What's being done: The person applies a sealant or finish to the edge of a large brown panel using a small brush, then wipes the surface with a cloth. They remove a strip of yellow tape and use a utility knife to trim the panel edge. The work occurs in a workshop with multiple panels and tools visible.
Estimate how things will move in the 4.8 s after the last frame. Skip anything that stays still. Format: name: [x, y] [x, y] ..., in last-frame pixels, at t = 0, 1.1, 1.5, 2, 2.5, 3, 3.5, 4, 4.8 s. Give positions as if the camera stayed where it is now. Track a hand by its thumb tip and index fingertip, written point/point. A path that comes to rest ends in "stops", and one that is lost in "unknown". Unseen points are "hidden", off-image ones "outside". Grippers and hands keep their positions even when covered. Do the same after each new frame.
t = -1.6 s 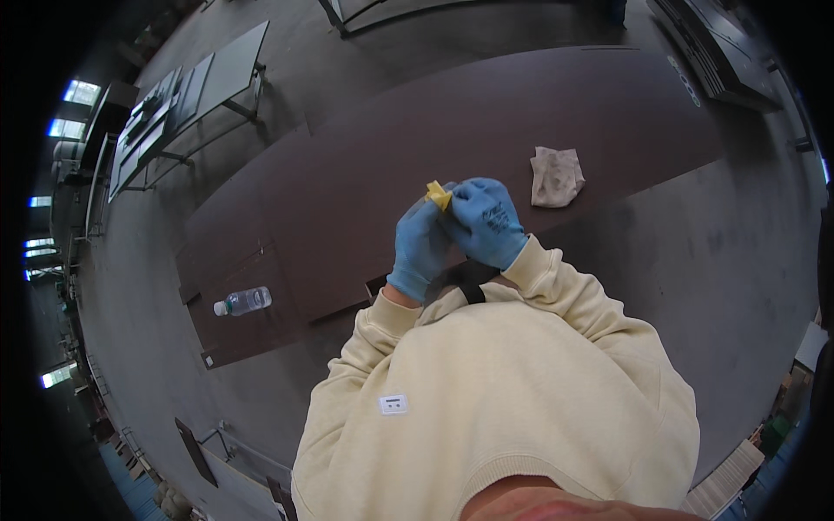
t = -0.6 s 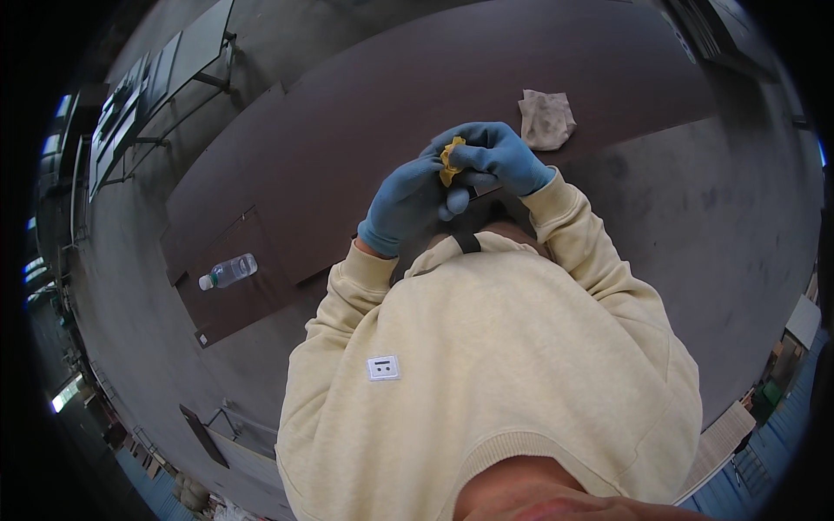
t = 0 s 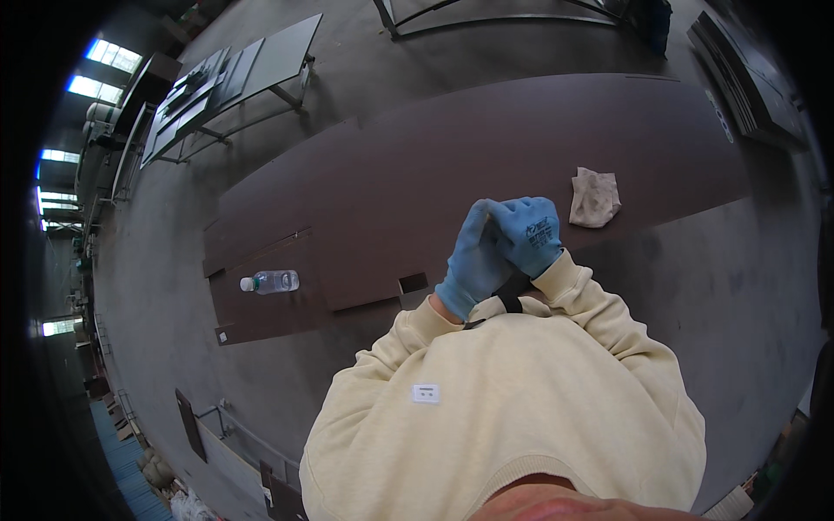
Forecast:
crumpled yellow tape: hidden hidden [516, 3] [503, 140] hidden hidden hidden hidden hidden
off-white wiping cloth: [594, 198] [594, 198] [594, 198] [594, 198] [594, 198] [594, 198] [591, 192] [594, 198] [435, 189]
left hand: [480, 203]/[514, 208] [511, 206]/[498, 192] [486, 209]/[498, 213] [479, 121]/[498, 110] [468, 162]/[474, 161] [469, 177]/[484, 177] [450, 245]/[454, 246] [436, 315]/[436, 319] [457, 347]/[460, 347]
right hand: [483, 228]/[486, 208] [511, 178]/[489, 166] [517, 12]/outside [490, 133]/[487, 110] [506, 146]/[479, 132] [504, 82]/[500, 63] [571, 210]/[575, 183] [571, 192]/[595, 174] [450, 183]/[436, 178]

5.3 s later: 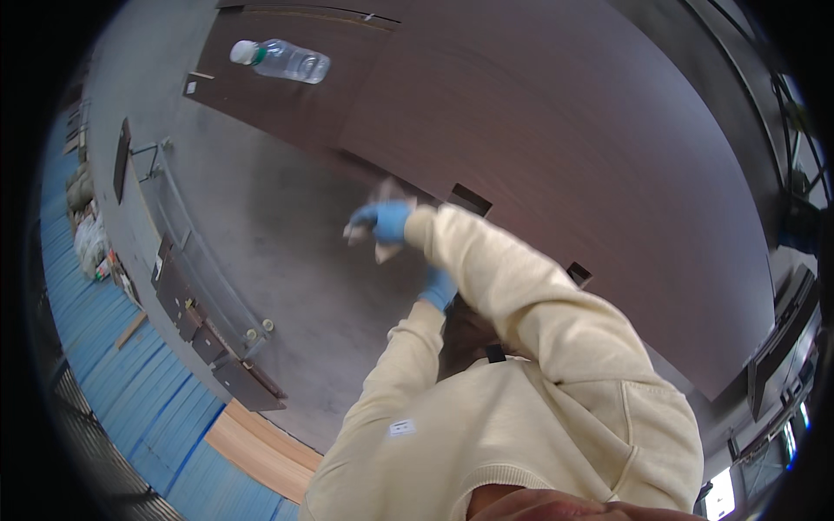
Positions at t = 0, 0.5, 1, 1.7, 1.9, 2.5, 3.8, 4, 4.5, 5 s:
off-white wiping cloth: [386, 221] [635, 208] [667, 240] [678, 250] [662, 264] [724, 357] [716, 424] [700, 447] [729, 389] [727, 430]
left hand: [452, 250]/[459, 246] [471, 210]/[479, 203] [473, 209]/[478, 196] [442, 206]/[450, 201] [441, 204]/[451, 205] [601, 250]/[591, 243] [677, 345]/[676, 342] [675, 389]/[671, 388] [716, 328]/[714, 319] [714, 404]/[714, 402]
right hand: [381, 227]/[358, 217] [632, 199]/[636, 175] [621, 223]/[642, 199] [579, 222]/[588, 189] [575, 250]/[588, 223] [682, 296]/[690, 280] [634, 382]/[626, 369] [626, 409]/[619, 400] [654, 408]/[652, 402] [618, 431]/[613, 433]

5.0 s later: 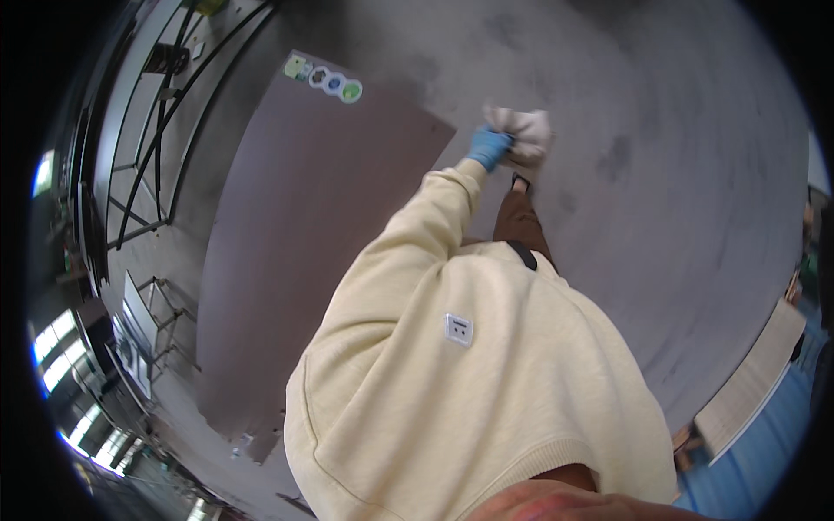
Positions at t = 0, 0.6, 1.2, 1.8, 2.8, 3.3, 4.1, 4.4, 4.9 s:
off-white wiping cloth: [520, 134] [416, 81] outside [314, 33] outside outside outside [585, 32] [647, 125]
yellow utility knife: hidden hidden hidden hidden outside outside outside [541, 5] [635, 215]
left hand: [510, 136]/[511, 134] [416, 68]/[410, 80] outside [305, 27]/[309, 40] outside outside outside/[450, 4] [593, 28]/[597, 37] [654, 136]/[655, 139]
right hand: [563, 306]/[564, 313] [574, 18]/[572, 22] outside outside outside outside outside/[342, 2] [537, 26]/[543, 50] [611, 211]/[612, 215]

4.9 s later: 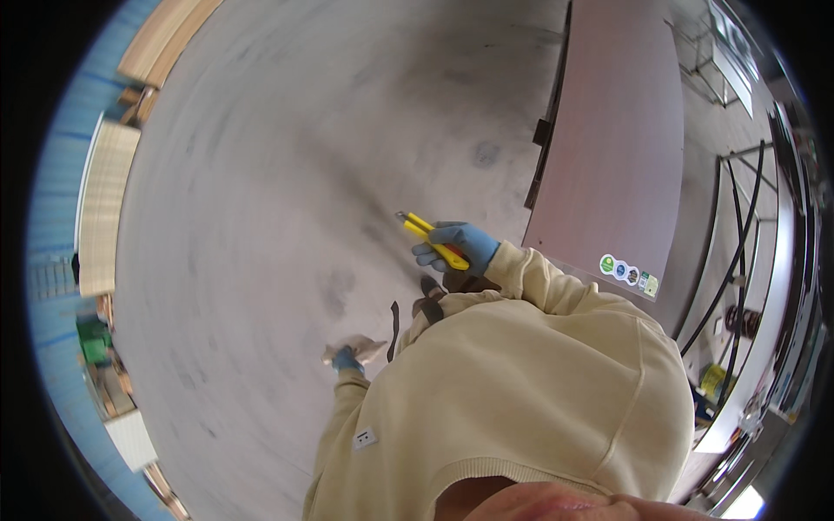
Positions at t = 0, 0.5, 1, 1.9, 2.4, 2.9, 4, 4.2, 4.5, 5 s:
off-white wiping cloth: [354, 349] [337, 142] [368, 63] outside outside stops
yellow utility knife: [434, 241] [453, 36] outside outside outside outside outside stops
left hand: [346, 342]/[341, 341] [332, 136]/[325, 135] [369, 54]/[361, 59] outside outside outside unknown
right hand: [433, 238]/[419, 236] [456, 61]/[444, 56] outside outside outside outside outside stops

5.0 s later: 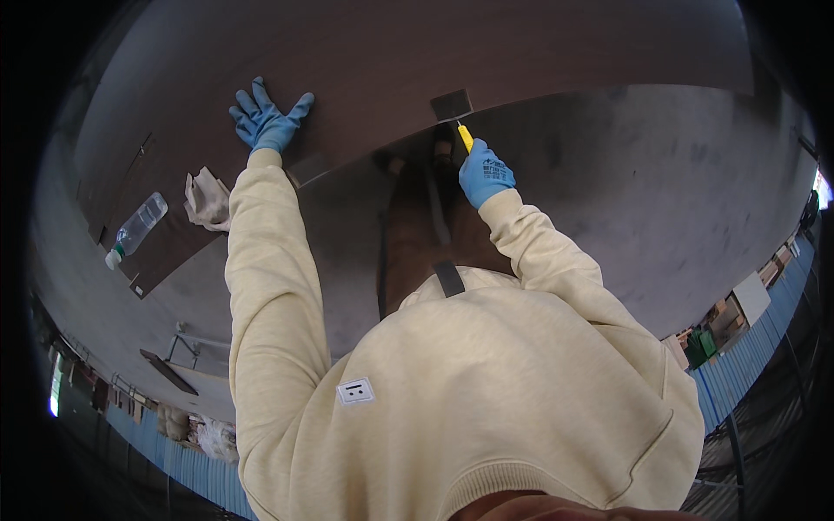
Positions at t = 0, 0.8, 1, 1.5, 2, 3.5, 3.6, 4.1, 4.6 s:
yellow utility knife: [467, 138] [419, 207] [357, 202] [349, 196] [349, 192] [319, 197] [319, 196] [322, 193] [351, 159]
left hand: [312, 98]/[255, 80] [317, 99]/[261, 79] [320, 101]/[268, 76] [311, 121]/[278, 78] unknown
right hand: [470, 161]/[477, 155] [427, 219]/[426, 200] [360, 216]/[363, 195] [348, 211]/[356, 194] [348, 209]/[355, 193] [325, 179]/[316, 182] [323, 179]/[314, 182] [326, 174]/[322, 178] [349, 168]/[358, 146]

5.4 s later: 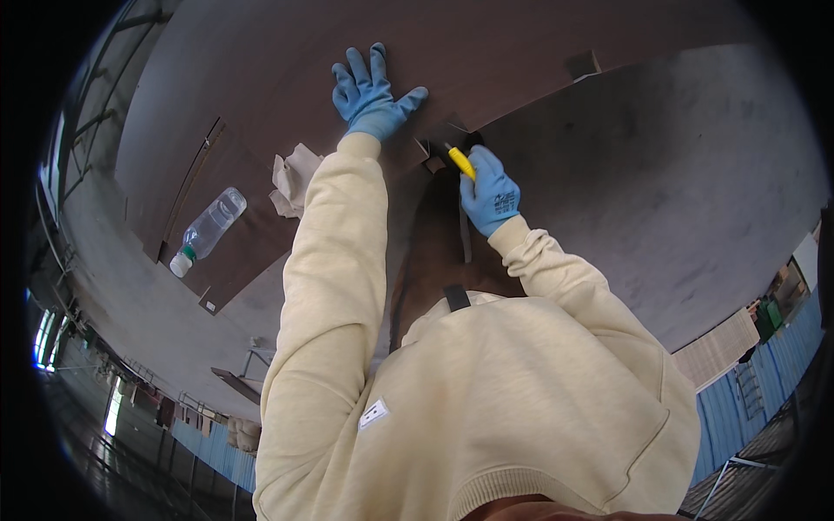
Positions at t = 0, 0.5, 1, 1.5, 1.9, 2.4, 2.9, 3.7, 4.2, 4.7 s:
yellow utility knife: [461, 162] [440, 173] stops
right hand: [465, 174]/[472, 154] [447, 191]/[452, 174] [448, 189]/[453, 180] stops

